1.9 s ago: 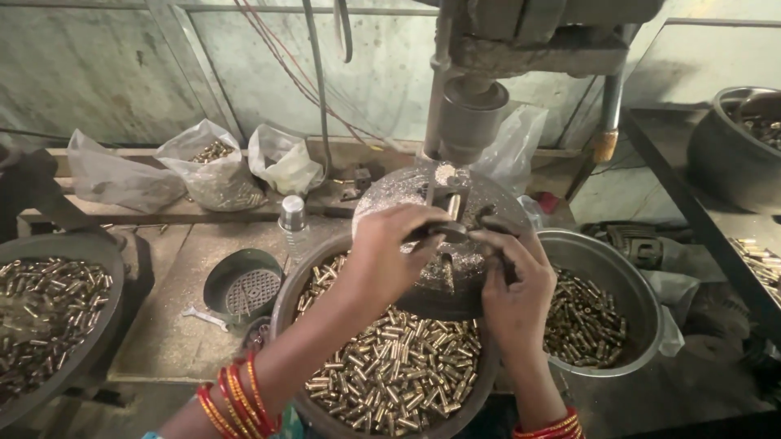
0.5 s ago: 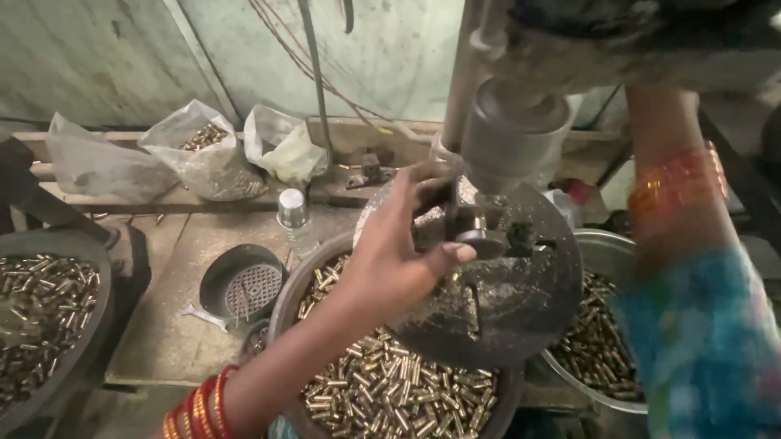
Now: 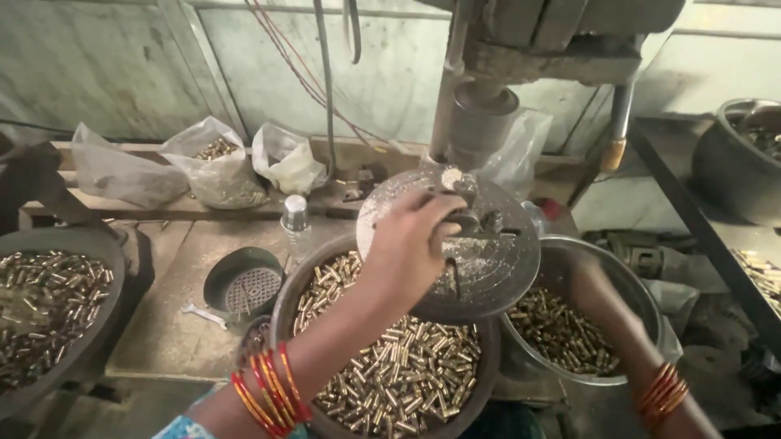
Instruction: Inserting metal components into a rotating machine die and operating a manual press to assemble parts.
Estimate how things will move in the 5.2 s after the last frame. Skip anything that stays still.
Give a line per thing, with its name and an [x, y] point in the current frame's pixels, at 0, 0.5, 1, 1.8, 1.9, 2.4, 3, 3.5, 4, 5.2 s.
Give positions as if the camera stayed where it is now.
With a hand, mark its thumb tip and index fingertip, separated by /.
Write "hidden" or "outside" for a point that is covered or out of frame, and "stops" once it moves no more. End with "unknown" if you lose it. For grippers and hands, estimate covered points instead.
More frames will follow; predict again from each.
round dark metal die holder: [463, 221] [464, 216] [439, 227] [456, 246] [446, 227] [455, 214] [459, 216] [456, 213] [459, 219] [443, 218]
small brass pin: hidden hidden [578, 248] [480, 243] [457, 207] [456, 196] [457, 200] hidden hidden hidden
left hand: [447, 225]/[458, 202] [459, 225]/[474, 204] [445, 236]/[456, 218] [456, 252]/[458, 237] [448, 238]/[449, 221] [444, 215]/[442, 179] [449, 220]/[433, 159] [440, 221]/[449, 191] [465, 229]/[470, 201] [443, 234]/[453, 207]
right hand: [549, 268]/[543, 243] [531, 292]/[524, 285] [579, 257]/[575, 244] [492, 237]/[489, 226] [487, 233]/[489, 211] [505, 233]/[511, 213] [585, 68]/[589, 56] [559, 187]/[555, 179] [520, 272]/[511, 273] [488, 226]/[487, 209]

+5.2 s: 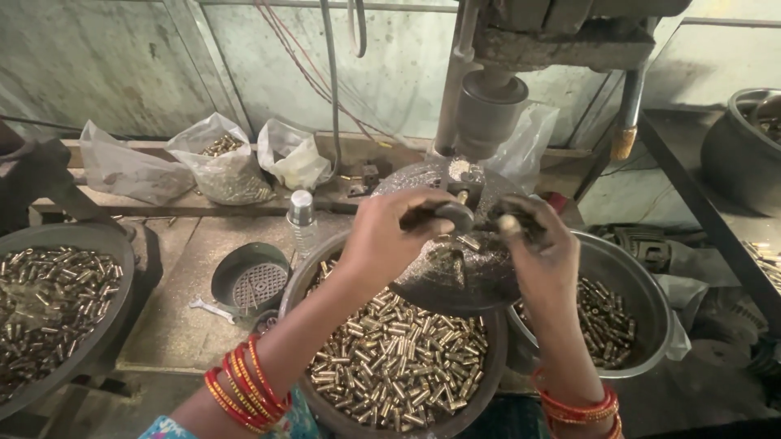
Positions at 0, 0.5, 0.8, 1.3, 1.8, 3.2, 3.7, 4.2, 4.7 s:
round dark metal die holder: [453, 216] [467, 212] [469, 212] [472, 222] [467, 208] [459, 226] [470, 214] stops
small brass pin: hidden hidden hidden hidden hidden [480, 223] [469, 195] stops
left hand: [453, 231]/[463, 204] [451, 211]/[436, 153] [459, 215]/[437, 145] [460, 214]/[435, 167] [458, 218]/[475, 192] [457, 233]/[469, 209] [458, 213]/[450, 172] [457, 220]/[445, 154] [443, 215]/[430, 161]
right hand: [497, 223]/[497, 207] [524, 220]/[540, 199] [606, 84]/[625, 48] [586, 68]/[591, 60] [538, 293]/[533, 276] [491, 222]/[485, 208] [513, 218]/[513, 198] [603, 68]/[608, 51] [595, 91]/[605, 74]

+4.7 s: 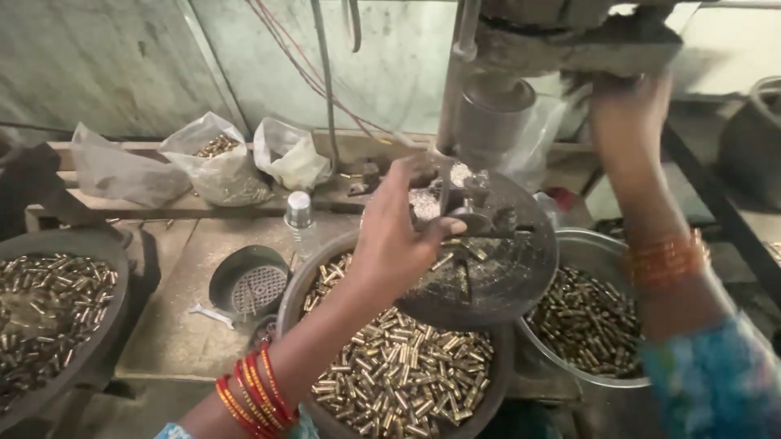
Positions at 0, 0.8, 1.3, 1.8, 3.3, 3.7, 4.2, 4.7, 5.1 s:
round dark metal die holder: [471, 223] [467, 219] [446, 250] [423, 232] [467, 259] [457, 240] [474, 219] stops
small brass pin: hidden hidden hidden hidden [501, 249] [474, 221] [471, 210] [469, 200] [472, 198]
left hand: [445, 222]/[429, 163] [472, 232]/[480, 201] [453, 262]/[459, 243] [426, 243]/[428, 214] [470, 266]/[474, 259] [451, 247]/[466, 234] [471, 230]/[479, 205] [451, 218]/[443, 165] [459, 216]/[441, 148]
right hand: [607, 83]/[618, 64] [528, 266]/[520, 262] [521, 282]/[515, 271] [525, 280]/[513, 267] [518, 239]/[506, 235] [501, 236]/[495, 213] [509, 242]/[502, 225] [523, 239]/[517, 223] [619, 77]/[630, 51]

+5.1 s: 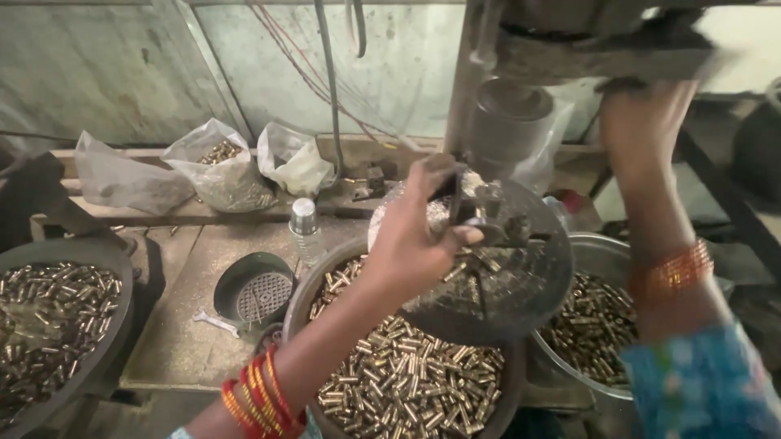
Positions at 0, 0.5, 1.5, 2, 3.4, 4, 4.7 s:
round dark metal die holder: [484, 234] [487, 235] [449, 250] [464, 253] [473, 241] [473, 235] [441, 249]
small brass pin: hidden hidden [582, 243] [492, 255] [472, 221] hidden hidden
left hand: [467, 231]/[448, 162] [474, 235]/[464, 181] [453, 264]/[466, 241] [464, 260]/[479, 240] [458, 240]/[443, 181] [468, 241]/[483, 216] [448, 263]/[459, 235]
right hand: [631, 84]/[642, 58] [603, 65]/[607, 56] [592, 252]/[583, 241] [503, 253]/[499, 234] [611, 66]/[615, 58] [541, 286]/[536, 277] [585, 263]/[581, 247]

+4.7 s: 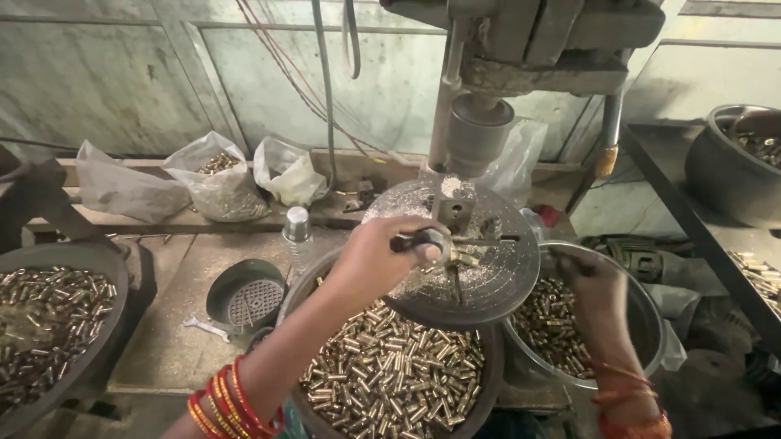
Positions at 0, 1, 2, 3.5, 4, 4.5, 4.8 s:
round dark metal die holder: [431, 245] [462, 234] [464, 235] [434, 231] [446, 239] [451, 238] [454, 231]
small brass pin: hidden hidden hidden [530, 236] [470, 241] [457, 215] [454, 214]
left hand: [436, 256]/[446, 233] [448, 243]/[454, 215] [450, 235]/[441, 175] [435, 241]/[452, 223] [441, 239]/[455, 239] [445, 246]/[457, 225] [444, 230]/[436, 182]
right hand: [560, 265]/[556, 251] [495, 250]/[486, 231] [561, 82]/[576, 64] [542, 240]/[539, 227] [487, 237]/[483, 227] [505, 243]/[494, 226] [507, 244]/[500, 225]

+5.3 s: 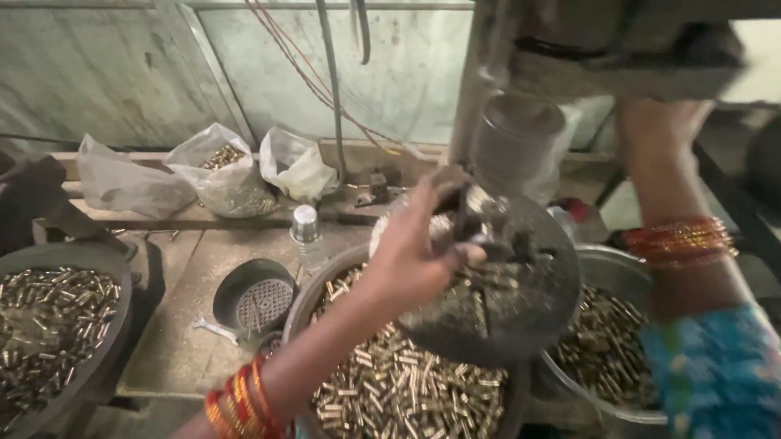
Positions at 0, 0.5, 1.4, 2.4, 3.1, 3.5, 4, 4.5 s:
round dark metal die holder: [489, 250] [488, 246] [471, 265] [484, 243] [495, 248] [497, 249] [472, 236] [472, 241]
left hand: [473, 252]/[461, 172] [462, 243]/[451, 181] [479, 273]/[491, 258] [476, 256]/[484, 223] [490, 252]/[465, 170] [478, 247]/[453, 193] [462, 244]/[482, 215] [463, 250]/[481, 222]
right hand: [638, 73]/[652, 49] [624, 84]/[635, 73] [561, 279]/[562, 261] [543, 255]/[534, 236] [627, 80]/[653, 40] [609, 72]/[604, 56] [593, 354]/[588, 304] [544, 296]/[540, 284]

